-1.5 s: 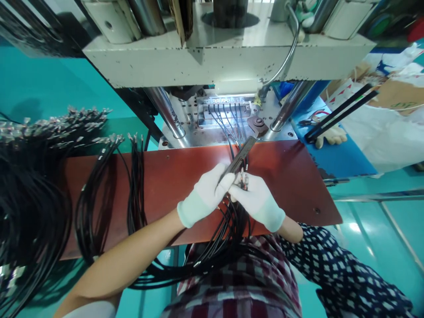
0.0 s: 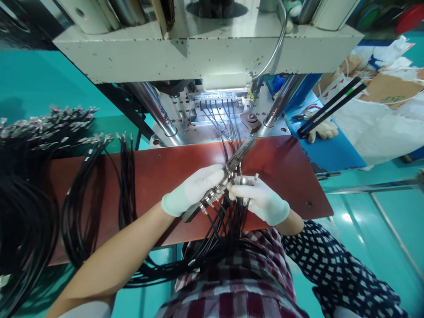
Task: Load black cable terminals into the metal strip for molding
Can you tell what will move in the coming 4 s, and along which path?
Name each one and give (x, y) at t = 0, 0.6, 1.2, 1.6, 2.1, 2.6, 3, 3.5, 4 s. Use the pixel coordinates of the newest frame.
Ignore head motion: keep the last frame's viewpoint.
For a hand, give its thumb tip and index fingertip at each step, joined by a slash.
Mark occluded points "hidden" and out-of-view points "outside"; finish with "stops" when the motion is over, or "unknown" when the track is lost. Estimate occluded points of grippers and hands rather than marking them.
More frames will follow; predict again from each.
right hand: (229, 189)/(226, 193) (230, 186)/(229, 196) (240, 187)/(236, 192) (232, 182)/(233, 184) (231, 185)/(232, 186) (234, 186)/(235, 189) (238, 178)/(237, 176) (236, 175)/(240, 185) (236, 179)/(243, 190)

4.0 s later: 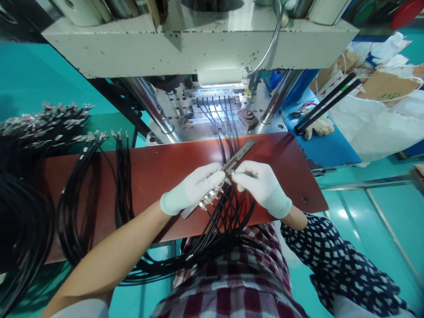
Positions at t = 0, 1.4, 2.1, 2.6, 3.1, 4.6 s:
long metal strip: (219, 177) (212, 169) (220, 180) (218, 179) (218, 181) (209, 179)
left hand: (226, 174)/(220, 185) (213, 164)/(218, 175) (227, 182)/(218, 188) (228, 176)/(218, 187) (227, 180)/(224, 187) (219, 176)/(211, 184)
right hand: (232, 175)/(239, 186) (243, 185)/(235, 183) (239, 178)/(241, 183) (261, 186)/(261, 171) (259, 198)/(257, 197) (234, 166)/(238, 181)

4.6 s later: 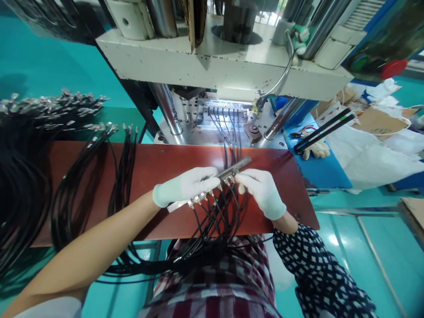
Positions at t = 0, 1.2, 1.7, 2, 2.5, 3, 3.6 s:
long metal strip: (211, 183) (213, 187) (217, 187) (217, 188) (220, 188) stops
bunch of black cables with terminals: (215, 230) (219, 229) (219, 233) (219, 235) (215, 241) (213, 241) (211, 243)
right hand: (236, 174)/(238, 189) (236, 186)/(237, 178) (224, 189)/(225, 193) (217, 197)/(221, 191) (213, 200)/(214, 203) (207, 207)/(209, 208) (206, 212)/(207, 207)

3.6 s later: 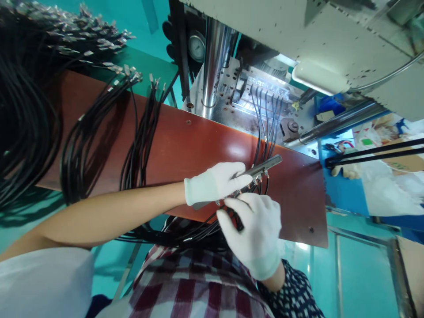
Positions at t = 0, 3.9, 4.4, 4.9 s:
long metal strip: (239, 181) (268, 184) stops
bunch of black cables with terminals: (217, 230) (286, 250) stops
thin bundle of black cables: (140, 143) (187, 173) (144, 148) outside
long metal strip: (267, 95) (253, 135) (246, 136) (239, 138)
left hand: (252, 177)/(236, 182) (174, 115)/(159, 105) outside outside
right hand: (229, 203)/(231, 199) (259, 145)/(267, 149) unknown

